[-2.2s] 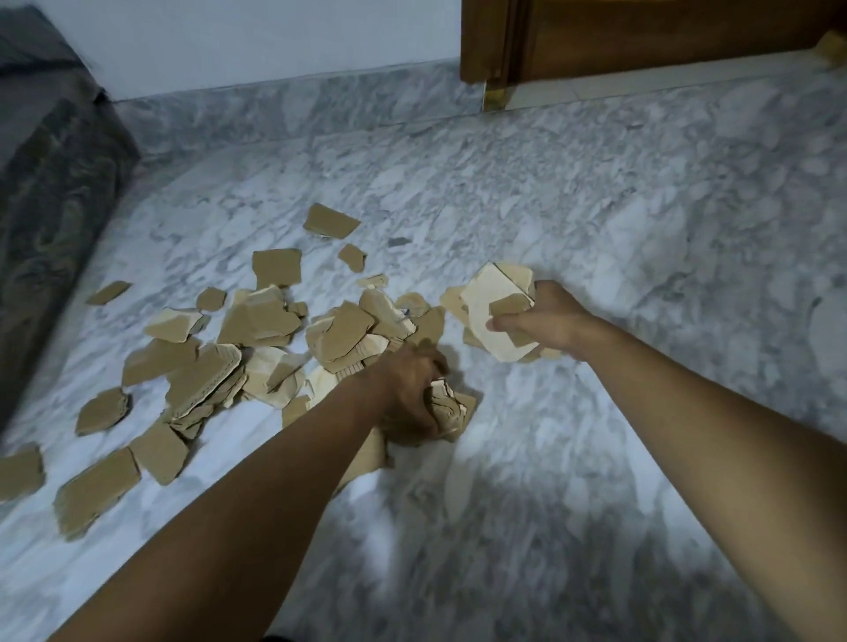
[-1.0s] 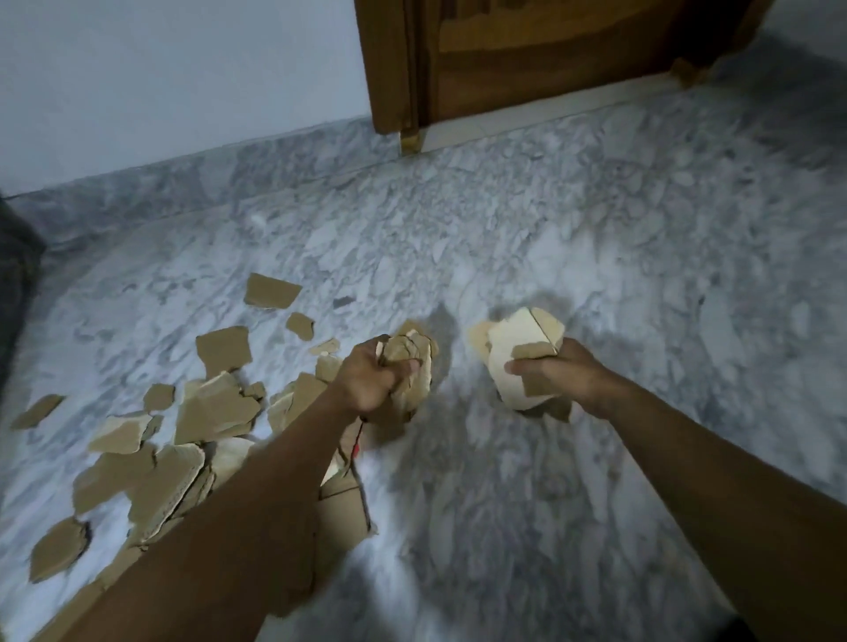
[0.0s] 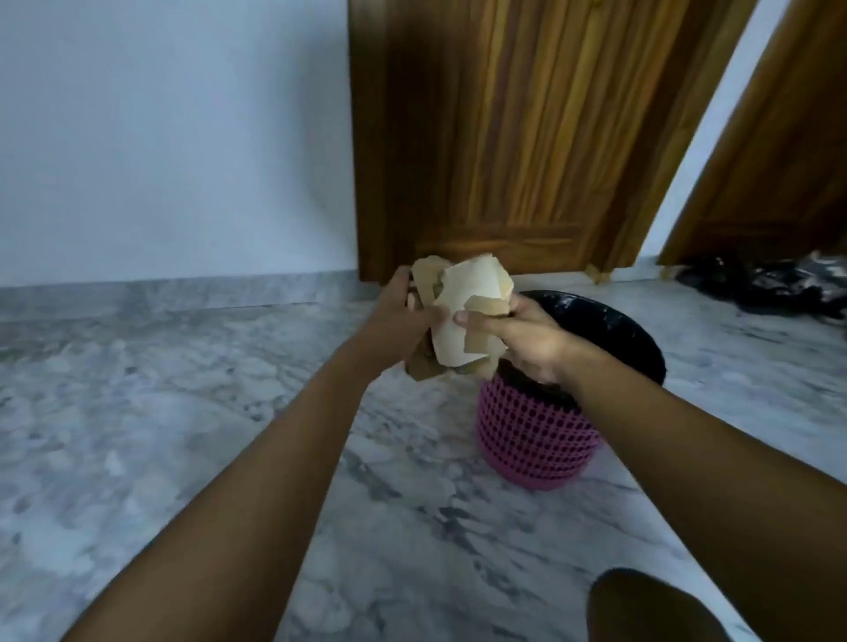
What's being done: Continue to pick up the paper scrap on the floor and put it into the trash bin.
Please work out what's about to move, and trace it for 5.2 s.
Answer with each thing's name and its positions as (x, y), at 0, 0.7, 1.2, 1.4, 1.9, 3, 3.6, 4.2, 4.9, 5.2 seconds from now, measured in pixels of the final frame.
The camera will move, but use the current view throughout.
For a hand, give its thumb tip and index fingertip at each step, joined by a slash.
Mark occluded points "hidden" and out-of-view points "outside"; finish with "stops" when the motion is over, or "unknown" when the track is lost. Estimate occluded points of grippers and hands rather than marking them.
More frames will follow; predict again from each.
stack of cream and brown cardboard scraps: (466, 315) (612, 360) hidden hidden hidden hidden hidden hidden hidden hidden
left hand: (442, 309)/(434, 275) (547, 302)/(539, 295) outside outside outside unknown
right hand: (452, 319)/(457, 306) (590, 311)/(585, 307) (75, 532)/(74, 521) outside outside outside outside outside outside outside

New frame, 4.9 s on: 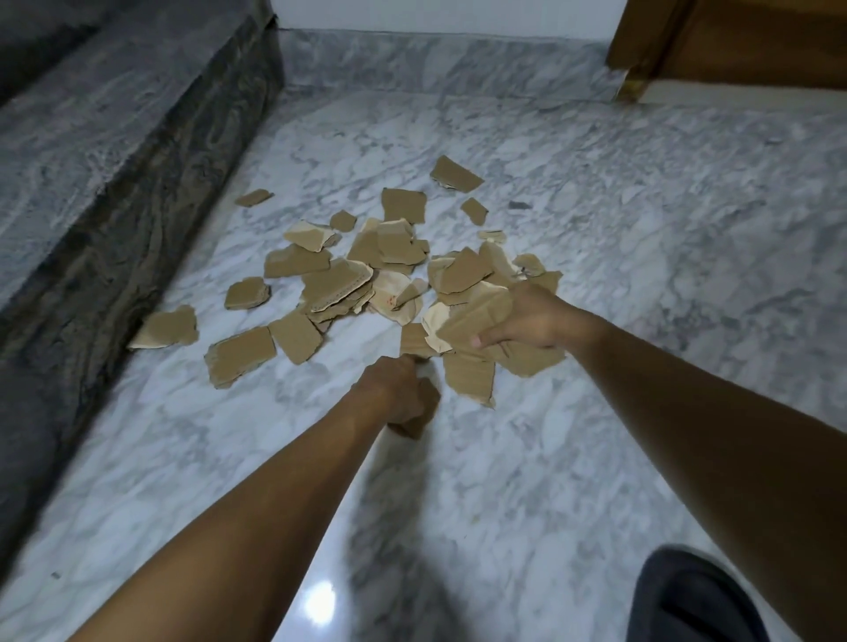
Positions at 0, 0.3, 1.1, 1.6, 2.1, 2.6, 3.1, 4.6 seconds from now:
bunch of brown cardboard scraps: (414, 406) (412, 406) (394, 421) (434, 348) (381, 370) (384, 359) (378, 321) (263, 362)
stack of large brown cardboard scraps: (492, 328) (449, 339) (442, 348) (562, 354) (487, 359) (480, 384) (480, 354) (308, 335)
left hand: (425, 385)/(405, 367) (414, 402)/(396, 370) (405, 441)/(384, 413) (441, 363)/(436, 331) (381, 391)/(363, 379) (396, 373)/(386, 348) (380, 330)/(366, 301) (265, 382)/(252, 341)
right hand: (468, 349)/(495, 313) (449, 358)/(458, 332) (449, 357)/(428, 323) (559, 378)/(581, 343) (461, 379)/(480, 352) (466, 397)/(473, 335) (472, 361)/(488, 344) (296, 343)/(320, 328)

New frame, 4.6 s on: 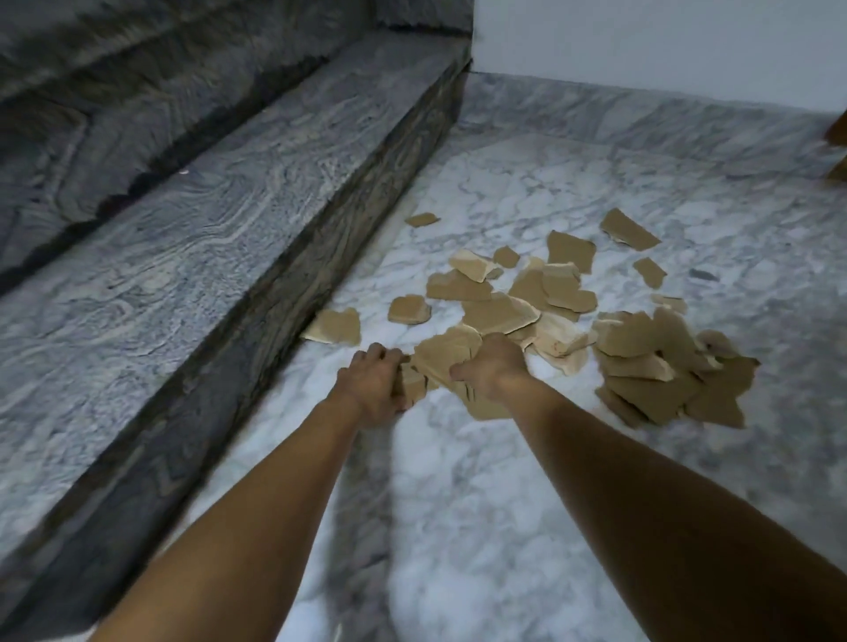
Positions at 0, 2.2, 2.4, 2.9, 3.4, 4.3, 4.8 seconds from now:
bunch of brown cardboard scraps: (406, 383) (424, 223) (427, 220) (434, 226) (480, 272) (475, 271) (499, 219)
stack of large brown cardboard scraps: (459, 367) (500, 221) (476, 242) (528, 232) (539, 244) (590, 222) (635, 259)
left hand: (406, 402)/(399, 359) (436, 231)/(417, 222) (431, 236)/(415, 228) (432, 238)/(420, 228) (469, 282)/(480, 263) (466, 283)/(471, 258) (506, 234)/(504, 221)
right hand: (448, 373)/(469, 363) (501, 230)/(515, 235) (478, 247)/(491, 241) (526, 251)/(538, 232) (533, 256)/(553, 247) (582, 224)/(607, 209) (619, 256)/(653, 251)

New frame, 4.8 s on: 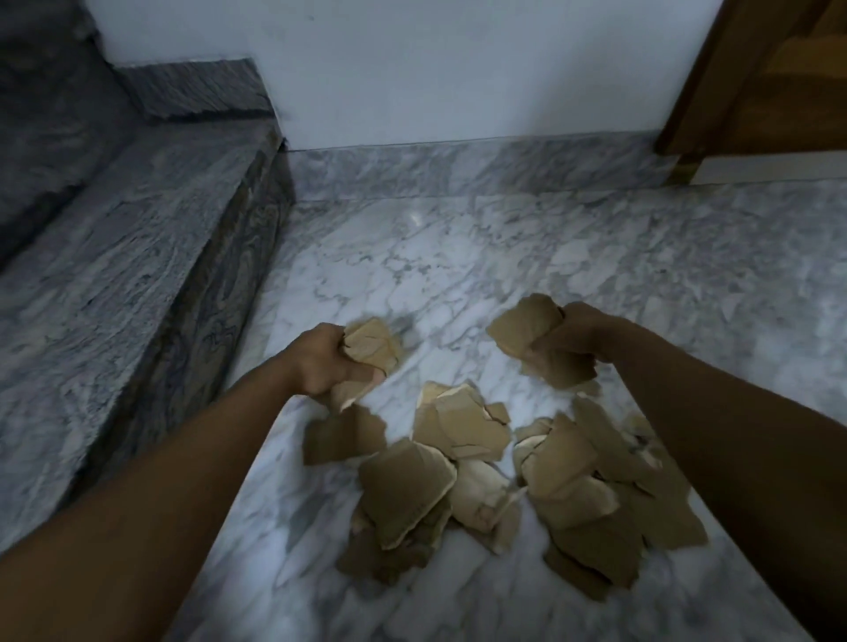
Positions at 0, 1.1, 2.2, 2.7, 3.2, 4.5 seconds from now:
bunch of brown cardboard scraps: (367, 357) (370, 454) (388, 468) (390, 485) (366, 403) (378, 375)
stack of large brown cardboard scraps: (537, 339) (437, 418) (457, 419) (428, 410) (484, 351) (503, 354)
left hand: (381, 377)/(374, 356) (376, 489)/(367, 462) (374, 495)/(372, 465) (374, 522)/(384, 492) (363, 422)/(353, 383) (390, 398)/(368, 373)
right hand: (520, 347)/(551, 319) (445, 440)/(459, 405) (448, 446)/(471, 406) (421, 428)/(430, 378) (488, 366)/(502, 334) (488, 370)/(519, 336)

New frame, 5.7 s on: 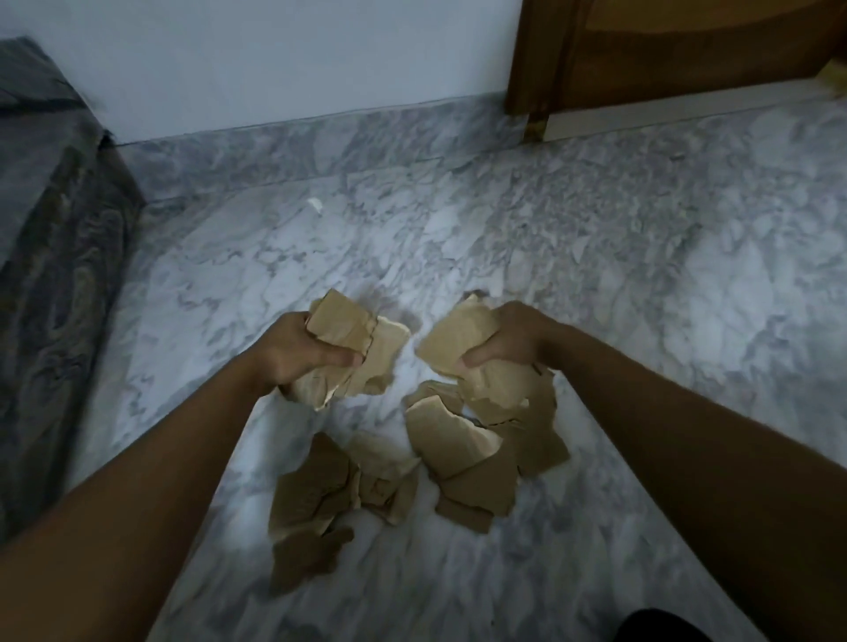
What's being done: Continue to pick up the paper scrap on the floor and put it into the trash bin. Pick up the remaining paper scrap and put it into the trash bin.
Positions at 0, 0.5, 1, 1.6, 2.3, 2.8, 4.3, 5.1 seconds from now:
bunch of brown cardboard scraps: (349, 347) (338, 353) (363, 333) (667, 219) hidden hidden hidden hidden
stack of large brown cardboard scraps: (474, 349) (456, 362) (443, 363) outside hidden hidden hidden hidden
handful of tan cardboard scraps: hidden hidden hidden hidden hidden hidden (445, 457) (476, 434)
left hand: (358, 364)/(353, 337) (345, 368)/(340, 342) (378, 340)/(371, 321) (706, 214)/(703, 230) unknown
right hand: (461, 364)/(478, 343) (446, 369)/(472, 342) (440, 385)/(465, 351) outside unknown

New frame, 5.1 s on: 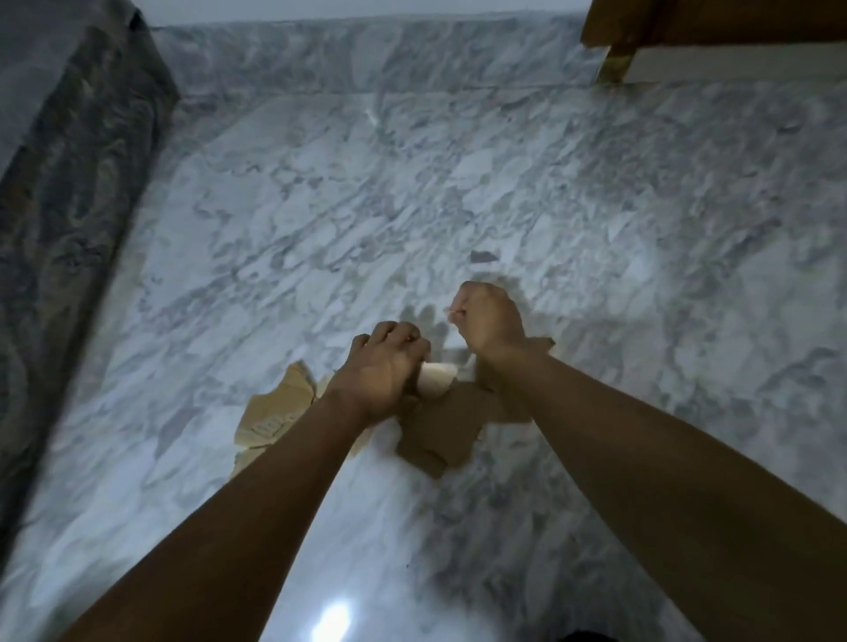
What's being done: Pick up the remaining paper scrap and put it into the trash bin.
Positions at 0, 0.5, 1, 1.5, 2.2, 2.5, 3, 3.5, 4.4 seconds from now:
handful of tan cardboard scraps: (437, 404) (443, 408) (465, 410) (406, 381) (282, 445) (285, 411) (240, 458) (274, 420) (190, 442)
thin stack of flat cardboard scraps: (519, 384) (509, 375) (515, 367) (510, 354) (444, 414) (445, 394) (389, 436) (405, 351) (372, 356)
left hand: (418, 403)/(424, 356) (467, 426)/(455, 383) (474, 431)/(464, 382) (419, 365)/(391, 369) (301, 448)/(294, 420) (305, 404)/(286, 399) (264, 470)/(262, 433) (297, 424)/(271, 418) (219, 453)/(179, 449)
right hand: (457, 313)/(458, 312) (490, 374)/(521, 360) (501, 370)/(551, 340) (496, 346)/(516, 347) (432, 424)/(442, 382) (418, 402)/(446, 373) (383, 465)/(393, 404) (386, 359)/(411, 340) (381, 375)/(394, 351)

